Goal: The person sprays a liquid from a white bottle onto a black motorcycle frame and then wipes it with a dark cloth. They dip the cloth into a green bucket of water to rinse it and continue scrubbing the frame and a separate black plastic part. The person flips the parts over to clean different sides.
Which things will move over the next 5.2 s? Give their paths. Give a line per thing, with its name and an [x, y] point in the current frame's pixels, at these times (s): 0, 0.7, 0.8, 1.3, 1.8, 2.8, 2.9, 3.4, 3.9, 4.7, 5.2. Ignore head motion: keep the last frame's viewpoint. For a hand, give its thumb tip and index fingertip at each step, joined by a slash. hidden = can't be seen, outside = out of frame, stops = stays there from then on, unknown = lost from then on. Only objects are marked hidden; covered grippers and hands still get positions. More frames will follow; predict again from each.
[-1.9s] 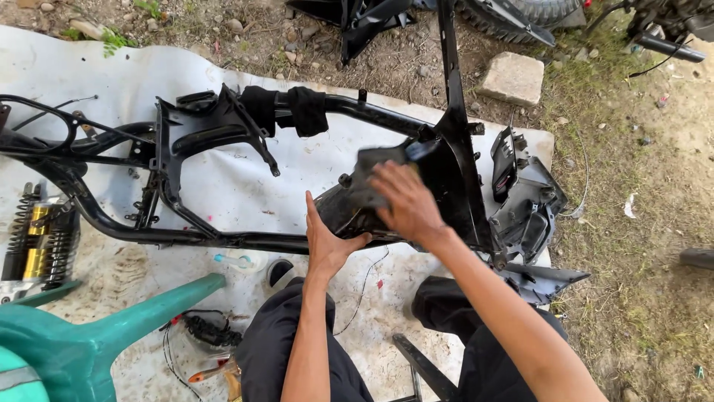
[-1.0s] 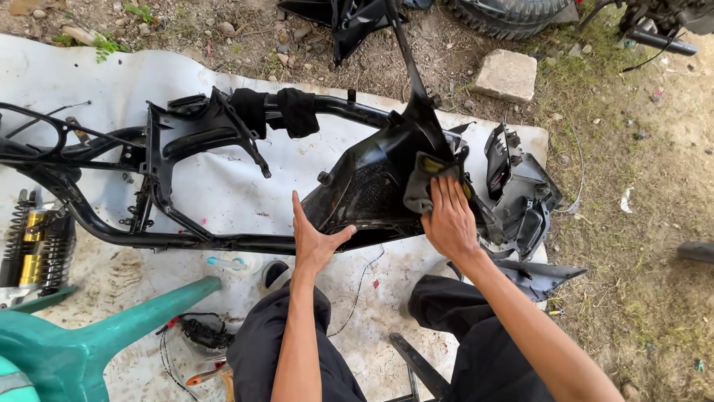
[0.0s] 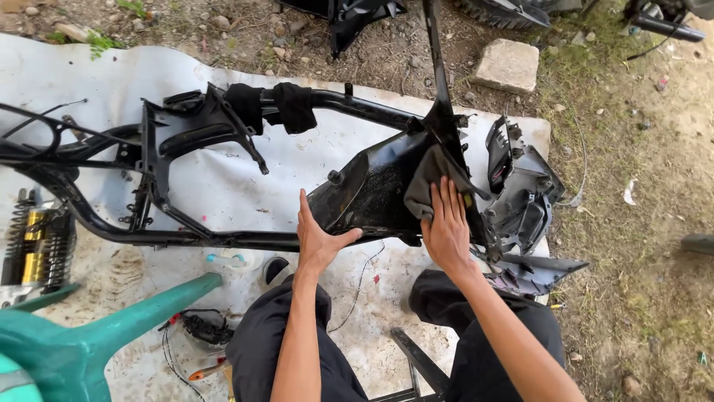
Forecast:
grey and yellow cloth: [435, 182] [431, 173] [421, 161] [331, 179] [349, 174] [402, 207] [417, 207] [356, 174] [325, 179] [369, 167] [369, 196]
black plastic fairing with long arm: [399, 183] [382, 180] [385, 176] [392, 180] [401, 182] [391, 175] [389, 175] [402, 184] [388, 188] [399, 203] [411, 204]
left hand: [359, 233]/[296, 190] [332, 207]/[279, 194] [332, 208]/[277, 192] [341, 214]/[288, 193] [303, 203]/[285, 206] [309, 199]/[283, 199] [309, 199]/[282, 199] [297, 207]/[284, 195] [279, 217]/[266, 204] [297, 211]/[270, 205] [297, 211]/[278, 203]
right hand: [426, 215]/[435, 182] [414, 200]/[424, 172] [407, 188]/[413, 160] [342, 209]/[325, 188] [360, 216]/[344, 187] [409, 245]/[383, 221] [423, 240]/[399, 215] [349, 198]/[334, 177] [293, 209]/[285, 190] [362, 182]/[351, 162] [352, 234]/[333, 207]

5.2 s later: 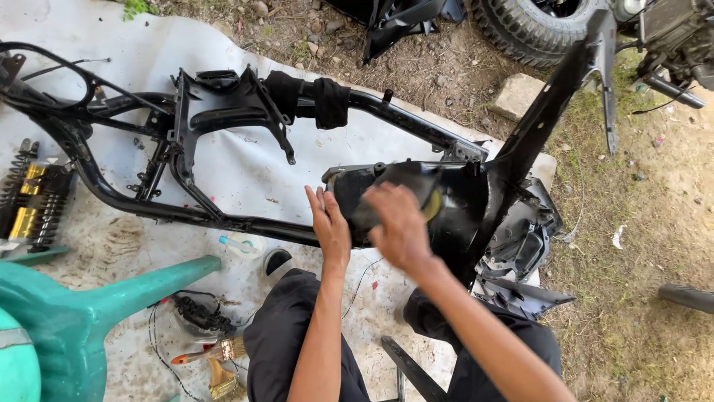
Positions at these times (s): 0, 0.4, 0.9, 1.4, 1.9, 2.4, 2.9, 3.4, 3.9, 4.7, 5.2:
grey and yellow cloth: [404, 192] [449, 179] [420, 187] [456, 185] [441, 206] [449, 191] [431, 204] [449, 178] [412, 248] [417, 176] [380, 180]
black plastic fairing with long arm: [441, 208] [429, 199] [445, 206] [435, 208] [444, 202] [433, 203] [438, 200] [431, 202] [441, 203] [436, 200] [435, 200]
left hand: [328, 196]/[306, 186] [332, 196]/[314, 190] [330, 200]/[314, 193] [347, 201]/[329, 192] [409, 224]/[388, 185] [403, 221]/[379, 184] [393, 215]/[376, 184] [394, 215]/[372, 184] [355, 201]/[348, 179] [342, 211]/[325, 202] [372, 232]/[334, 199]
right hand: [381, 226]/[368, 197] [436, 194]/[437, 168] [412, 219]/[404, 182] [450, 201]/[457, 174] [428, 230]/[438, 197] [436, 207]/[446, 175] [424, 228]/[424, 193] [436, 197]/[467, 167] [423, 264]/[416, 231] [410, 201]/[410, 171] [351, 209]/[350, 187]

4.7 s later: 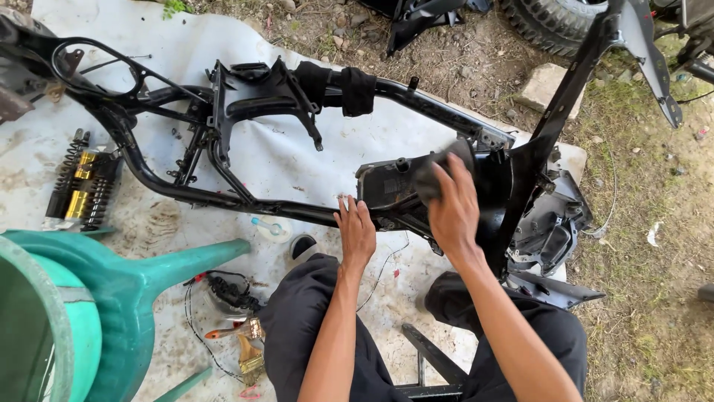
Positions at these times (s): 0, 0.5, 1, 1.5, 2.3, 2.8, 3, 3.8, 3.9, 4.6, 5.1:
grey and yellow cloth: [442, 171] [405, 175] [398, 178] [477, 166] [501, 168] [489, 172] [461, 221] [538, 182] [471, 186] [487, 247] [495, 226]
black plastic fairing with long arm: [460, 195] [459, 195] [456, 200] [450, 202] [455, 211] [446, 209] [449, 201] [455, 205] [453, 204] [450, 196] [449, 189]
left hand: [366, 204]/[349, 196] [395, 226]/[358, 193] [390, 221]/[360, 194] [391, 223]/[354, 199] [385, 227]/[348, 203] [386, 226]/[348, 203] [386, 226]/[348, 203] [385, 225]/[349, 203] [386, 226]/[349, 203] [386, 223]/[352, 201] [384, 221]/[351, 198]
right hand: [434, 195]/[435, 166] [376, 203]/[375, 181] [386, 211]/[380, 186] [465, 195]/[474, 165] [512, 192]/[508, 161] [467, 204]/[482, 174] [450, 250]/[456, 219] [512, 228]/[516, 197] [459, 226]/[454, 192] [469, 266]/[486, 240] [479, 251]/[489, 223]

